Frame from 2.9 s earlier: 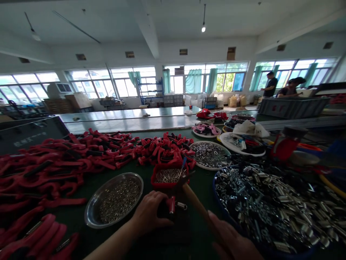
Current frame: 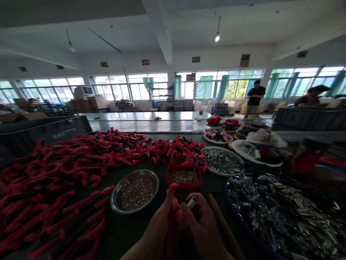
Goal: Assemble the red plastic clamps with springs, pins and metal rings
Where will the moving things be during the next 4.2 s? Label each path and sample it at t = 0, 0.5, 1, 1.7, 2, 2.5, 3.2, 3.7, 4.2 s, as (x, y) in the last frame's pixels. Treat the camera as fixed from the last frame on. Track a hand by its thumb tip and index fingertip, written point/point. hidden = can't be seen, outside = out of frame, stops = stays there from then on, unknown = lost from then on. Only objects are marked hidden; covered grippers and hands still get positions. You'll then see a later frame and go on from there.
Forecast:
red clamp half with spring: (181, 217) (191, 216) (188, 212) (185, 215) (186, 225) (186, 214) (187, 210) stops
red clamp half: (171, 196) (181, 200) (183, 204) (183, 206) (184, 218) (185, 195) (189, 196) stops
left hand: (174, 193)/(181, 201) (188, 200)/(187, 195) (186, 195)/(189, 204) (183, 198)/(186, 209) (185, 208)/(185, 224) (195, 227)/(179, 190) (180, 181)/(179, 179) (178, 173)/(178, 174) (183, 179)/(182, 183)
right hand: (185, 203)/(186, 203) (193, 206)/(195, 205) (188, 210)/(186, 193) (187, 215)/(185, 213) (185, 231)/(184, 228) (188, 195)/(183, 195) (181, 176)/(182, 173) (191, 177)/(191, 181) (201, 199)/(205, 208)

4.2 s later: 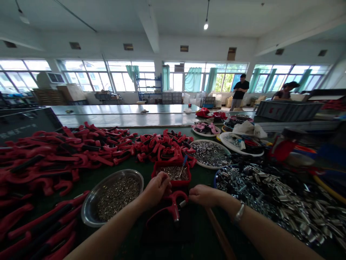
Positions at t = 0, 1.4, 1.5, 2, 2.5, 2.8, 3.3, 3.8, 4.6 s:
red clamp half with spring: (175, 212) (175, 213) (175, 212) (174, 213) (174, 211) (174, 211) (177, 219) (175, 216) (175, 213)
red clamp half: (177, 195) (178, 196) (178, 194) (177, 197) (177, 195) (177, 194) (170, 202) (168, 203) (168, 201)
wooden-handled hammer: (212, 218) (212, 218) (203, 201) (212, 211) (196, 211) (218, 216) (231, 232) stops
blue-handled hook tool: (185, 160) (185, 160) (185, 160) (185, 160) (185, 160) (185, 160) (185, 160) (185, 160) (188, 182)
left hand: (170, 177)/(169, 182) (175, 206)/(178, 201) (177, 215)/(178, 199) (179, 233)/(171, 191) (178, 235)/(172, 192) (175, 228)/(175, 199) (172, 187)/(172, 211) (166, 199)/(163, 186) (167, 199)/(164, 188)
right hand: (190, 197)/(194, 206) (196, 211)/(187, 197) (202, 214)/(194, 200) (222, 235)/(212, 210) (215, 239)/(205, 208) (230, 239)/(222, 216) (184, 202)/(181, 202) (183, 173)/(187, 172) (180, 181)/(182, 183)

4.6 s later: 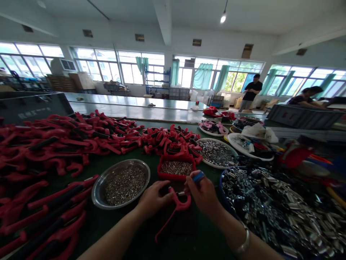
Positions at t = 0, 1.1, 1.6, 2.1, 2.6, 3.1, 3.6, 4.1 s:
blue-handled hook tool: (197, 178) (196, 179) (199, 177) hidden hidden hidden (166, 168) (166, 168)
left hand: (173, 192)/(170, 181) (170, 188)/(170, 182) (169, 187)/(170, 182) (136, 186)/(135, 182) (127, 180)/(126, 183) (132, 179)/(131, 182) (174, 195)/(174, 196) (174, 193)/(174, 193)
right hand: (189, 175)/(190, 178) (180, 182)/(187, 183) (188, 175)/(192, 175) (167, 167)/(167, 167) (135, 182)/(138, 179) (150, 175)/(151, 176) (186, 187)/(186, 186) (188, 190)/(181, 185)

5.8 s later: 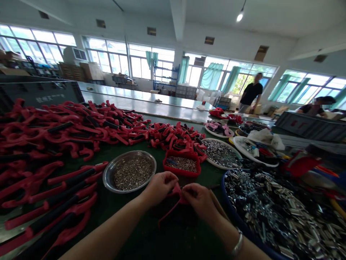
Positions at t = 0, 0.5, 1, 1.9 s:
red clamp half: (177, 189) (176, 188) (176, 189) (186, 190)
left hand: (180, 180)/(179, 183) (171, 186)/(172, 188) (175, 185)/(175, 188) (179, 192)/(180, 194)
right hand: (183, 190)/(181, 192) (184, 192)/(180, 194) (186, 196)/(179, 193) (192, 209)/(181, 193)

